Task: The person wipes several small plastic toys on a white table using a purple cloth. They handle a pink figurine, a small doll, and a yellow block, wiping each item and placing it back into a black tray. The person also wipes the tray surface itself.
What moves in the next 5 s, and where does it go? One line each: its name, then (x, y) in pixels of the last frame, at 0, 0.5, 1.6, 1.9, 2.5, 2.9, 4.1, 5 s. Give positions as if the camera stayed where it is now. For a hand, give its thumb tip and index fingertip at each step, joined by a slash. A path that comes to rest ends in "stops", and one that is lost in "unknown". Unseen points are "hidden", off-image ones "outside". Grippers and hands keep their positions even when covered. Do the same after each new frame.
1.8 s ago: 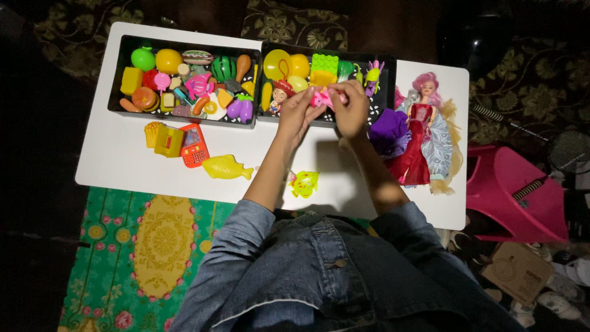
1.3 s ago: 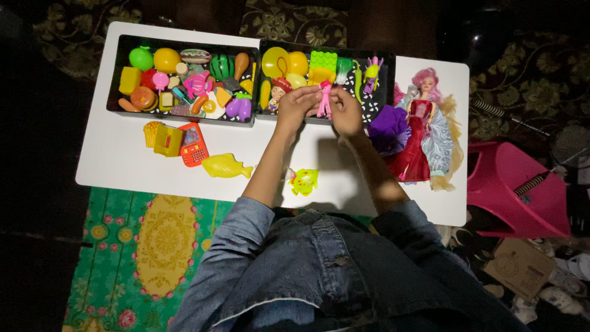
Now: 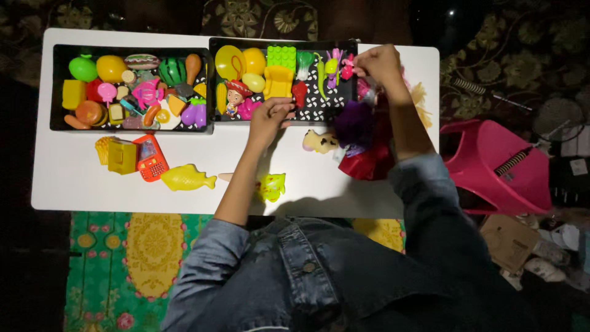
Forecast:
small pink figurine: (348, 66) (336, 64) stops
cream toy animal with black spots: (320, 142) (320, 142) (310, 156) (286, 128) (255, 94) (246, 100) (254, 114) (263, 105)
left hand: (287, 108)/(290, 101) (272, 117)/(274, 111) (315, 165)/(313, 143) (292, 134)/(289, 116) (249, 95)/(242, 72) (226, 87)/(245, 75) (259, 89)/(270, 86) (252, 91)/(266, 77)
right hand: (360, 61)/(356, 62) (352, 55)/(348, 57) (291, 110)/(289, 108) (287, 102)/(287, 99) (258, 103)/(269, 92) (249, 121)/(259, 100) (252, 92)/(237, 107) (277, 76)/(276, 79)

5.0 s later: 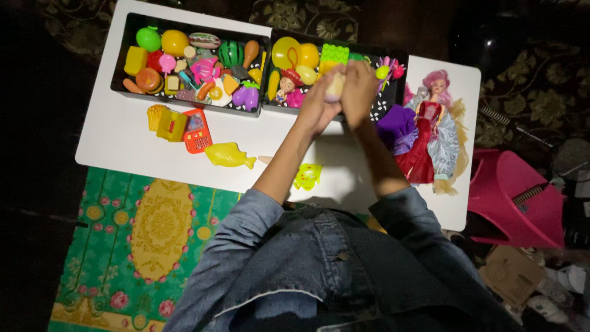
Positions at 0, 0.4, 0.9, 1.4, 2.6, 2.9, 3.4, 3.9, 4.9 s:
cream toy animal with black spots: (335, 88) (328, 89) (328, 90) (329, 90) (332, 118) (325, 126) (319, 108) (324, 102) (316, 106)
purple cloth: (396, 128) (396, 128) (396, 128) (396, 128) (359, 82) (360, 100) (347, 95) (358, 67) (352, 92)
left hand: (327, 74)/(340, 63) (323, 76)/(333, 68) (327, 78)/(334, 70) (309, 80)/(324, 78) (331, 105)/(340, 110) (329, 111)/(329, 118) (310, 89)/(325, 92) (311, 83)/(325, 84) (311, 106)/(322, 97)
right hand: (351, 64)/(346, 69) (336, 55)/(330, 66) (337, 68)/(334, 70) (389, 87)/(393, 88) (362, 80)/(363, 59) (376, 87)/(371, 78) (390, 82)/(384, 77) (354, 71)/(358, 52) (348, 82)/(352, 82)

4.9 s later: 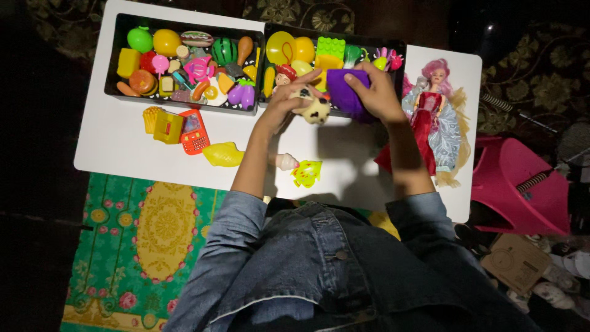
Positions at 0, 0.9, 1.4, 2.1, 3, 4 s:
cream toy animal with black spots: (312, 105) (318, 100) (327, 105) (322, 110) (324, 92) (313, 91)
purple cloth: (348, 90) (326, 66) (341, 63) (341, 90) (334, 87) (324, 94)
left hand: (306, 105)/(318, 95) (310, 91)/(326, 79) (321, 101)/(332, 89) (320, 98)/(334, 93) (313, 80)/(321, 83) (305, 81)/(314, 82)
right hand: (344, 79)/(348, 79) (336, 88)/(334, 73) (344, 79)/(344, 73) (340, 101)/(337, 70) (337, 93)/(332, 77) (332, 100)/(325, 82)

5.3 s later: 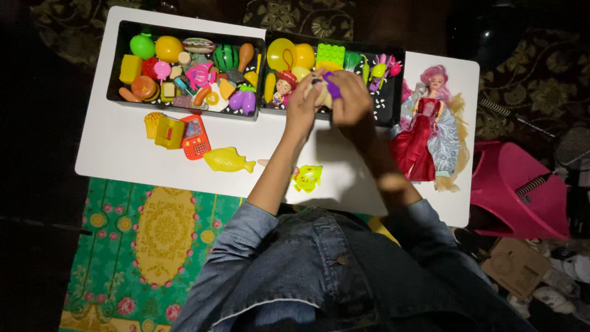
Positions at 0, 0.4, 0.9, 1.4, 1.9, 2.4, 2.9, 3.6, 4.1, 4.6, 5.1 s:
cream toy animal with black spots: (321, 90) (331, 97) (329, 89) (323, 90) (323, 94) (326, 98) (322, 94) (321, 92) (331, 95) (333, 96) (334, 91)
purple cloth: (333, 86) (345, 80) (355, 83) (345, 82) (336, 93) (340, 89) (334, 98) (333, 93) (347, 88) (353, 81) (350, 87)
left hand: (321, 84)/(324, 71) (327, 92)/(330, 75) (311, 81)/(322, 74) (302, 81)/(319, 80) (313, 83)/(327, 88) (316, 85)/(327, 86) (311, 87)/(320, 85) (313, 86)/(321, 87) (317, 91)/(325, 90) (319, 92)/(327, 91) (324, 87)/(325, 73)
right hand: (343, 93)/(335, 79) (354, 85)/(343, 77) (358, 86)/(347, 75) (346, 88)/(339, 76) (340, 101)/(335, 84) (344, 99)/(338, 85) (338, 102)/(331, 89) (344, 97)/(335, 84) (353, 95)/(344, 82) (359, 89)/(351, 72) (356, 95)/(349, 77)

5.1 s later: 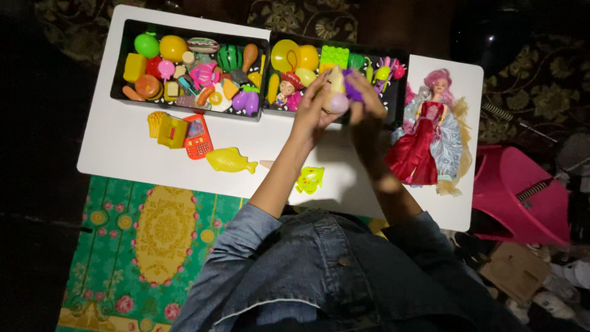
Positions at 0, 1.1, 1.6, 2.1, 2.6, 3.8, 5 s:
cream toy animal with black spots: (336, 90) (331, 94) (342, 99) (326, 101) (329, 103) (334, 91) (331, 90)
purple cloth: (352, 87) (341, 97) (365, 69) (335, 92) (346, 91) (347, 81) (344, 105)
left hand: (326, 86)/(326, 72) (328, 93)/(326, 73) (338, 95)/(335, 76) (333, 96)/(328, 74) (340, 107)/(337, 79) (329, 88)/(329, 69) (325, 88)/(323, 64)
right hand: (357, 94)/(350, 76) (347, 98)/(339, 86) (367, 78)/(360, 60) (345, 99)/(336, 84) (356, 95)/(347, 84) (350, 90)/(345, 72) (348, 107)/(339, 97)

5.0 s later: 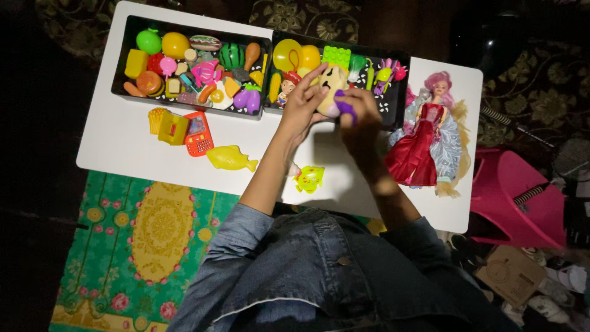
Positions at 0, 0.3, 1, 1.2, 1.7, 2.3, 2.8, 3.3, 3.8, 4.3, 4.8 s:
cream toy animal with black spots: (332, 90) (331, 89) (331, 93) (329, 94) (313, 89) (326, 95) (342, 98) (329, 93) (333, 73) (337, 80) (337, 80)
purple cloth: (345, 105) (352, 106) (347, 99) (345, 94) (328, 98) (345, 90) (363, 93) (340, 81) (331, 89) (348, 90) (344, 89)
left hand: (326, 88)/(324, 64) (318, 88)/(322, 68) (318, 91)/(318, 77) (324, 96)/(318, 77) (318, 92)/(305, 86) (320, 95)/(315, 83) (325, 95)/(333, 89) (321, 92)/(326, 86) (318, 88)/(327, 90) (324, 92)/(337, 97) (326, 90)/(337, 94)
right hand: (348, 107)/(339, 98) (354, 103)/(345, 96) (352, 101)/(341, 92) (351, 95)/(341, 91) (333, 109)/(328, 96) (355, 97)/(346, 87) (371, 90)/(358, 80) (349, 90)/(339, 73) (331, 101)/(331, 80) (352, 97)/(346, 80) (347, 102)/(342, 86)

